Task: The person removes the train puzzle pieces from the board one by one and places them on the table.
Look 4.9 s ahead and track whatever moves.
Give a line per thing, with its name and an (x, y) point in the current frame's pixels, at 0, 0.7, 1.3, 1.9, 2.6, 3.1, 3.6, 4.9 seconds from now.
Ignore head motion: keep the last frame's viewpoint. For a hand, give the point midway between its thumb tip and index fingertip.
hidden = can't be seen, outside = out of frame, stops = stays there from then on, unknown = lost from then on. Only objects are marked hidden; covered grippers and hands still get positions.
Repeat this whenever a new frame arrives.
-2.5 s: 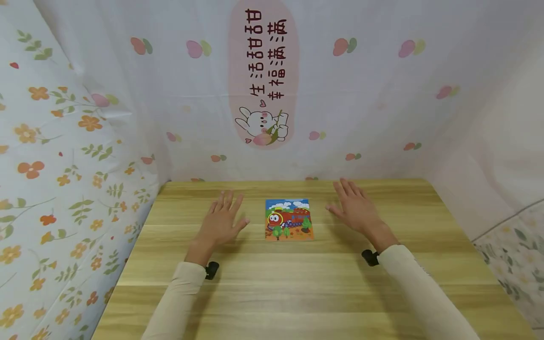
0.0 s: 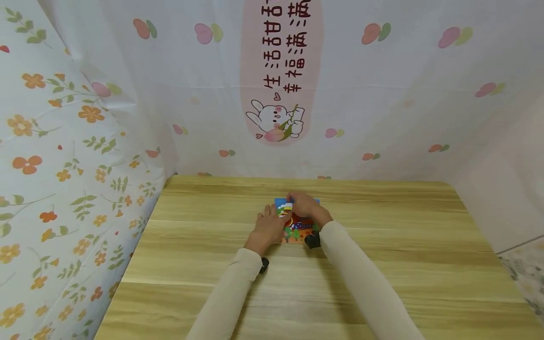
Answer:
puzzle corner piece with cloud and train chimney: (284, 207) (283, 206) (284, 207) (285, 206) (284, 206) (285, 206) (284, 207) (326, 203)
right hand: (294, 205) (293, 204) (289, 203) (288, 201) (289, 200) (286, 199) (289, 201) (333, 196)

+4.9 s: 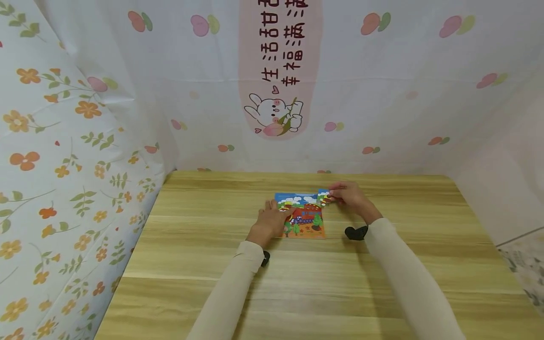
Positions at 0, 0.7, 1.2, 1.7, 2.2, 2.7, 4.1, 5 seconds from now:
puzzle corner piece with cloud and train chimney: (326, 197) (339, 200) stops
right hand: (333, 191) (346, 193) (348, 193) (347, 194) (346, 194) (333, 191) (305, 199) (307, 200)

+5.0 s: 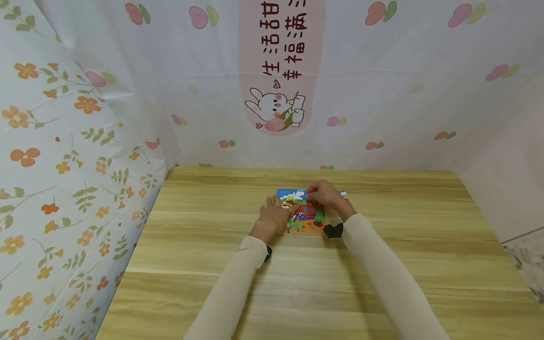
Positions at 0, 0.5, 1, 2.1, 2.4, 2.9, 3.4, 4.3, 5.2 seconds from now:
puzzle edge piece with cloud and green hills: (300, 195) (301, 196) (311, 192) (353, 193) (359, 193) (361, 195) stops
right hand: (309, 197) (310, 194) (323, 190) (364, 192) (371, 192) (374, 193) (370, 193) stops

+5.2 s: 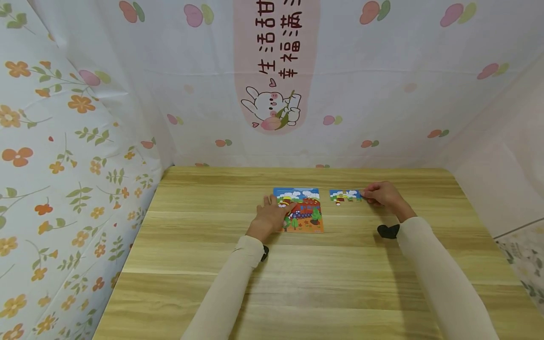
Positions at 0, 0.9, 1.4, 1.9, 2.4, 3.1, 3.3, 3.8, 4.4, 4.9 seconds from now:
puzzle corner piece with cloud and red train roof: (311, 196) (311, 196) (311, 196) (311, 196) (311, 196) (309, 197) (310, 197) (312, 196) (327, 191) (340, 190)
right hand: (367, 194) (339, 189) (315, 196) (312, 200) (313, 201) (311, 198) (312, 195) (316, 192) (332, 184) (346, 184)

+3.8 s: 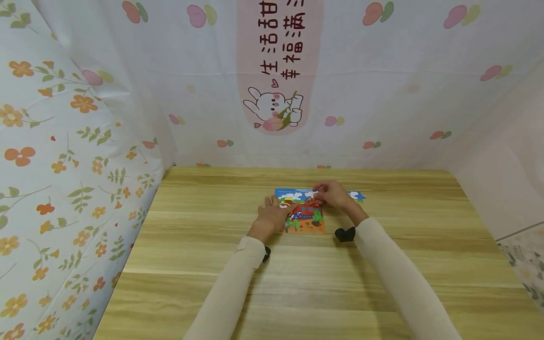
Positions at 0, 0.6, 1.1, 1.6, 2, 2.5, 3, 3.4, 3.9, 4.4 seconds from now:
puzzle corner piece with cloud and red train roof: (314, 197) (329, 192) (342, 191) (354, 192) (364, 193) (372, 195) stops
right hand: (317, 193) (333, 185) (348, 185) (360, 187) (370, 188) (379, 190) (380, 192) (380, 193) (379, 194) (379, 190)

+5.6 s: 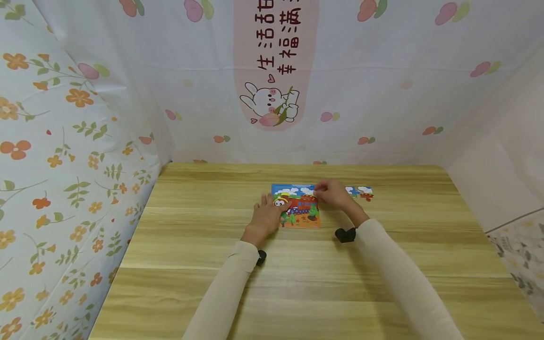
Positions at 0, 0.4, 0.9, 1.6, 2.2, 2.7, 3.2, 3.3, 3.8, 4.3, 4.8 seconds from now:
puzzle piece with train face: (280, 203) (280, 203) (280, 203) (281, 203) (284, 199) (301, 201) (319, 204) (324, 204) (333, 205) stops
right hand: (318, 193) (294, 198) (287, 200) (289, 201) (292, 195) (309, 197) (330, 202) (334, 202) (345, 204) stops

